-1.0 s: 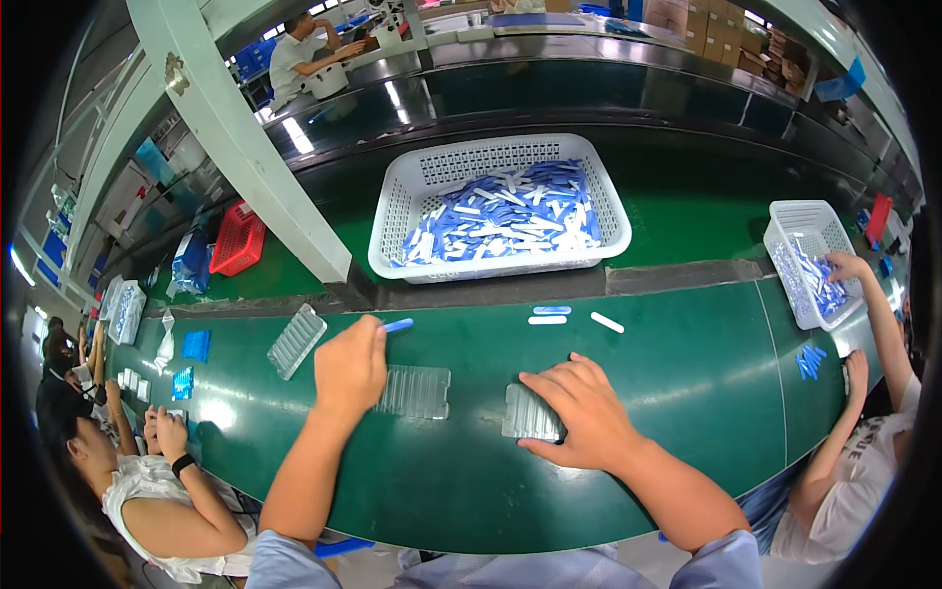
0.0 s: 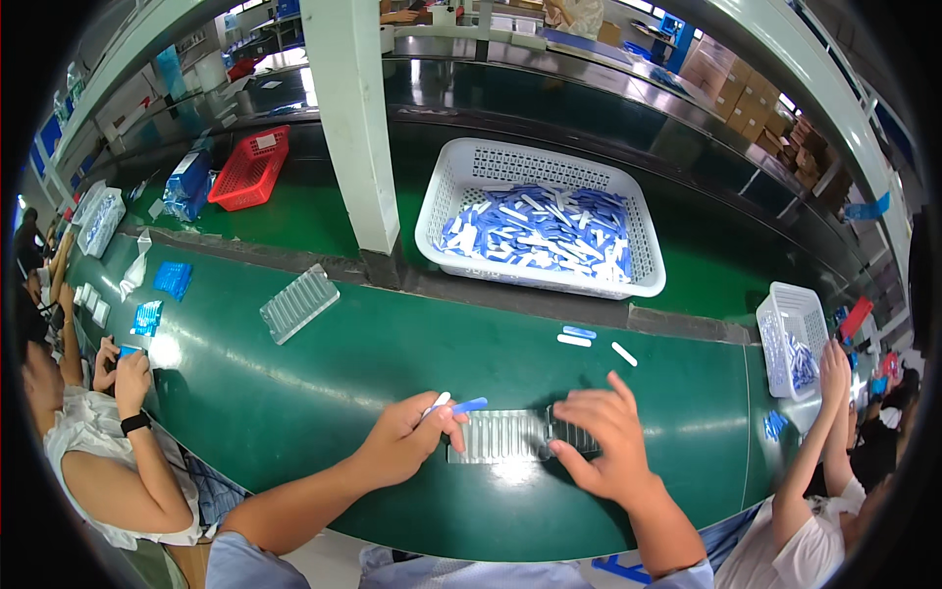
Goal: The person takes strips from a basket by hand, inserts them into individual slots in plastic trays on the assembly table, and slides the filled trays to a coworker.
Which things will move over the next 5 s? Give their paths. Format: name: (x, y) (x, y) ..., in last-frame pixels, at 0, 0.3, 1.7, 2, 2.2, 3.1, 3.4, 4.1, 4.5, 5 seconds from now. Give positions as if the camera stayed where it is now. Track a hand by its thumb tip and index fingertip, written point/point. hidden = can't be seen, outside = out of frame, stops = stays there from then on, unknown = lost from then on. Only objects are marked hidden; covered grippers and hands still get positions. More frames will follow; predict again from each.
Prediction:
bunch of blue and white strips: (450, 408) (443, 411) (427, 405) (436, 419) (432, 416) (413, 401) (419, 401) (419, 415) (410, 412) (409, 398)
blue and white strip: hidden hidden (453, 406) (485, 383) (490, 389) (501, 426) (470, 434) stops
blue and white strip: hidden hidden hidden hidden hidden hidden hidden (470, 406) (492, 393) (489, 428)
left hand: (446, 405)/(460, 424) (442, 408)/(460, 421) (444, 409)/(462, 404) (446, 418)/(446, 417) (453, 453)/(457, 443) (421, 401)/(451, 379) (429, 397)/(457, 381) (435, 406)/(459, 409) (421, 396)/(447, 400) (421, 391)/(441, 379)
right hand: (553, 448)/(560, 411) (498, 432)/(496, 405) (468, 391)/(464, 384) (509, 369)/(505, 378) (507, 386)/(509, 391) (510, 411)/(509, 415) (484, 435)/(477, 405) (488, 408)/(478, 398) (501, 404)/(496, 383) (496, 448)/(492, 436)

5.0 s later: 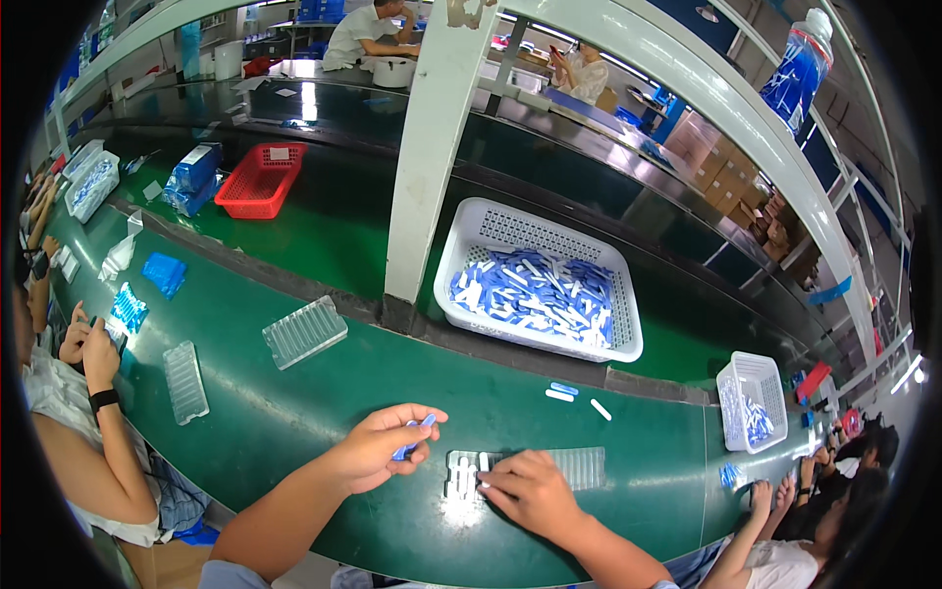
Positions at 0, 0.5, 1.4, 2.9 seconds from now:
right hand: (490, 487)/(488, 476) (487, 513)/(478, 484) (496, 487)/(518, 480) (511, 495)/(533, 514)

